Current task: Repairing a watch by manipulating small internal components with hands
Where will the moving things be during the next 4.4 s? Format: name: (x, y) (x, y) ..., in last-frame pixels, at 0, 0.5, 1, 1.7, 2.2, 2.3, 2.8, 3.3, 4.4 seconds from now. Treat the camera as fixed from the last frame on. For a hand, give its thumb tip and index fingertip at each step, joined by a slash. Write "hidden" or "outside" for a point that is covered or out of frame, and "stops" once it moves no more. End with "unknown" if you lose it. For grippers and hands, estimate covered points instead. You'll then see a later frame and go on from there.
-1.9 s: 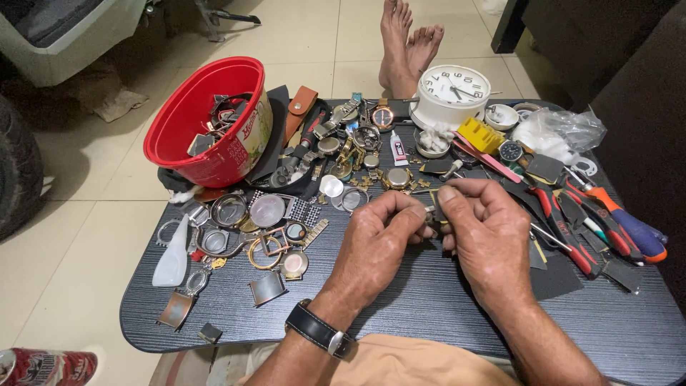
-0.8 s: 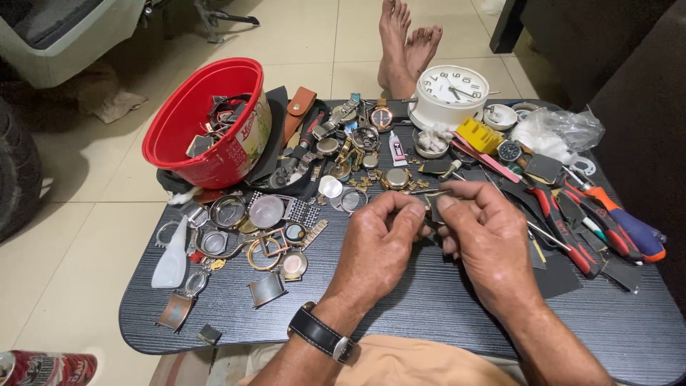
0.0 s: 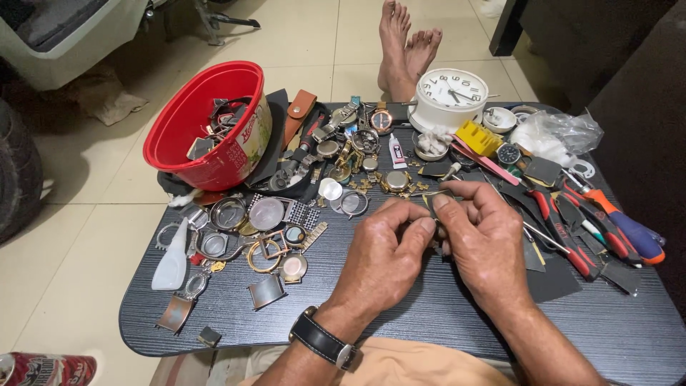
left hand: (426, 225)/(434, 228) (420, 219)/(431, 225) (418, 220)/(429, 225) (424, 222)/(433, 230) (420, 221)/(430, 228) (425, 225)/(428, 229) (440, 223)/(433, 236) (424, 220)/(437, 229) (426, 221)/(435, 232)

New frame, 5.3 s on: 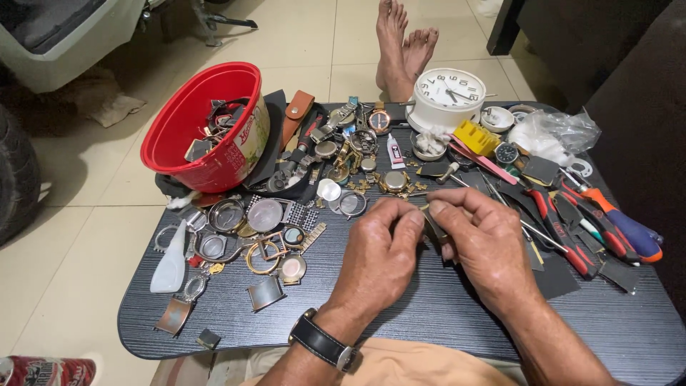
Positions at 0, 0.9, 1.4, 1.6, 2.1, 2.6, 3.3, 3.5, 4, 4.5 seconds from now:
metal watch case ring: (426, 223) (438, 226) (429, 216) (434, 224) (435, 220) (435, 226) (440, 225) (438, 226) (440, 224) (435, 223)
small dark sandpaper pad: (434, 222) (438, 210) (435, 213) (435, 211) (437, 203) (433, 209) stops
left hand: (416, 215)/(426, 227) (428, 225)/(438, 228) (419, 217)/(429, 223) (424, 219)/(429, 226) (421, 220)/(433, 228) (425, 224)/(433, 227) (437, 235)/(441, 238) (433, 235)/(436, 236) (432, 234)/(440, 232) (427, 229)/(431, 225)
right hand: (437, 207)/(432, 197) (446, 196)/(443, 188) (443, 197)/(439, 190) (445, 204)/(437, 191) (446, 197)/(444, 186) (439, 199)/(441, 189) (447, 205)/(444, 197) (444, 206)/(440, 199) (449, 201)/(442, 194) (445, 208)/(441, 198)

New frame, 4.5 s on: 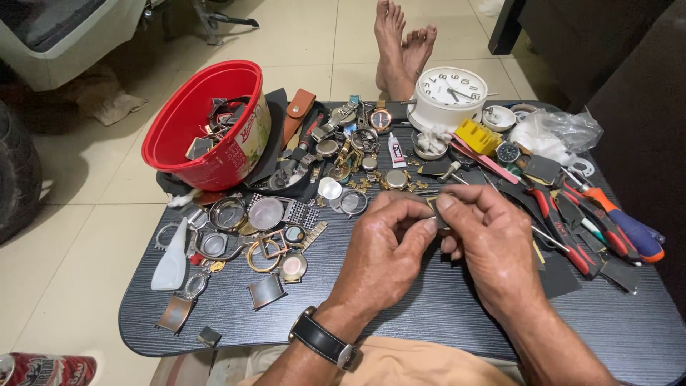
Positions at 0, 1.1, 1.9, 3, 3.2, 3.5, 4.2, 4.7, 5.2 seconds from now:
left hand: (428, 227)/(432, 224) (429, 233)/(433, 234) (437, 234)/(434, 241) (422, 220)/(437, 228) (432, 220)/(433, 225) (426, 225)/(435, 230) (431, 226)/(438, 230) (428, 233)/(432, 235) (425, 227)/(431, 231)
right hand: (445, 207)/(441, 197) (446, 200)/(440, 193) (447, 205)/(441, 193) (444, 199)/(447, 187) (465, 190)/(463, 181) (442, 203)/(441, 193) (444, 202)/(445, 191) (441, 209)/(440, 200) (438, 211)/(433, 199)

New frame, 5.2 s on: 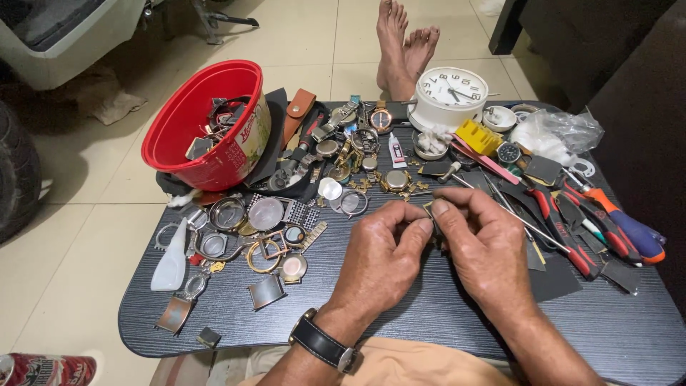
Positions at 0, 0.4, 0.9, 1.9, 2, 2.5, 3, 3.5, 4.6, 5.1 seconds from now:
metal watch case ring: (435, 228) (437, 228) (440, 228) (436, 230) (435, 227) (439, 225) (430, 220) (442, 218) (433, 213) (437, 222)
small dark sandpaper pad: (432, 213) (433, 215) (438, 210) (434, 212) (433, 212) (443, 210) (435, 219) (448, 208) (446, 213) (440, 216)
left hand: (425, 228)/(431, 231) (427, 227)/(436, 228) (428, 227)/(437, 228) (425, 226)/(436, 229) (423, 226)/(433, 227) (429, 227)/(437, 229) (419, 215)/(432, 222) (428, 221)/(443, 227) (435, 232)/(425, 197) (429, 227)/(431, 202)
right hand: (438, 212)/(434, 200) (441, 207)/(438, 195) (448, 205)/(445, 193) (443, 210)/(445, 195) (442, 211)/(442, 195) (452, 200)/(452, 188) (442, 207)/(443, 194) (454, 193)/(452, 187) (453, 205)/(446, 192) (446, 205)/(443, 199)

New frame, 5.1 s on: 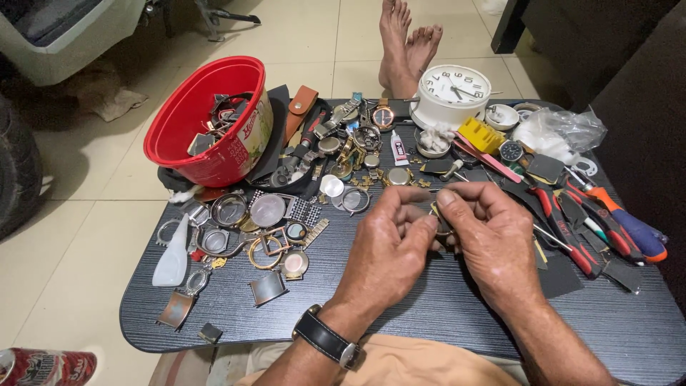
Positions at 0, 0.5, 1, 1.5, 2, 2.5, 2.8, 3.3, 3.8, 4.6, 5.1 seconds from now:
left hand: (430, 225)/(431, 200) (419, 221)/(415, 192) (426, 221)/(427, 208) (424, 217)/(425, 215) (426, 216)/(427, 205) (420, 214)/(413, 185) (425, 219)/(422, 195) (420, 221)/(410, 183) (416, 218)/(404, 183) (418, 215)/(423, 209) (422, 216)/(427, 214)
right hand: (446, 203)/(443, 196) (441, 206)/(441, 191) (451, 205)/(448, 189) (443, 200)/(447, 188) (443, 197)/(438, 189) (440, 200)/(432, 190) (447, 194)/(444, 185) (439, 204)/(436, 189) (434, 210)/(435, 191) (442, 202)/(444, 190) (446, 204)/(447, 193)

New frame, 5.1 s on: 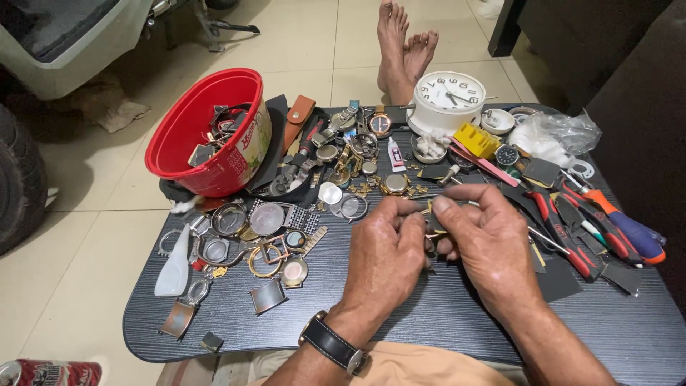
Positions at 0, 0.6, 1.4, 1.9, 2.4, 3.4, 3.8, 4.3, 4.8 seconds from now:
metal watch case ring: (433, 227) (423, 216) (424, 226) (432, 228) (428, 220) (431, 225) (431, 225) (421, 214) (432, 226)
small dark sandpaper pad: (435, 217) (427, 231) (434, 224) (434, 216) (444, 217) (434, 218) (435, 216) (430, 223) (437, 221)
left hand: (419, 221)/(424, 218) (410, 213)/(413, 212) (412, 215)/(423, 206) (416, 220)/(407, 185) (415, 220)/(414, 205) (415, 218)/(420, 216) (417, 219)/(423, 215) (410, 212)/(414, 209) (421, 217)/(429, 213)
right hand: (442, 208)/(443, 198) (434, 222)/(434, 192) (437, 212)/(436, 191) (438, 202)/(433, 195) (446, 206)/(445, 191) (441, 207)/(445, 192) (439, 208)/(447, 190) (432, 214)/(432, 200) (438, 212)/(442, 195)

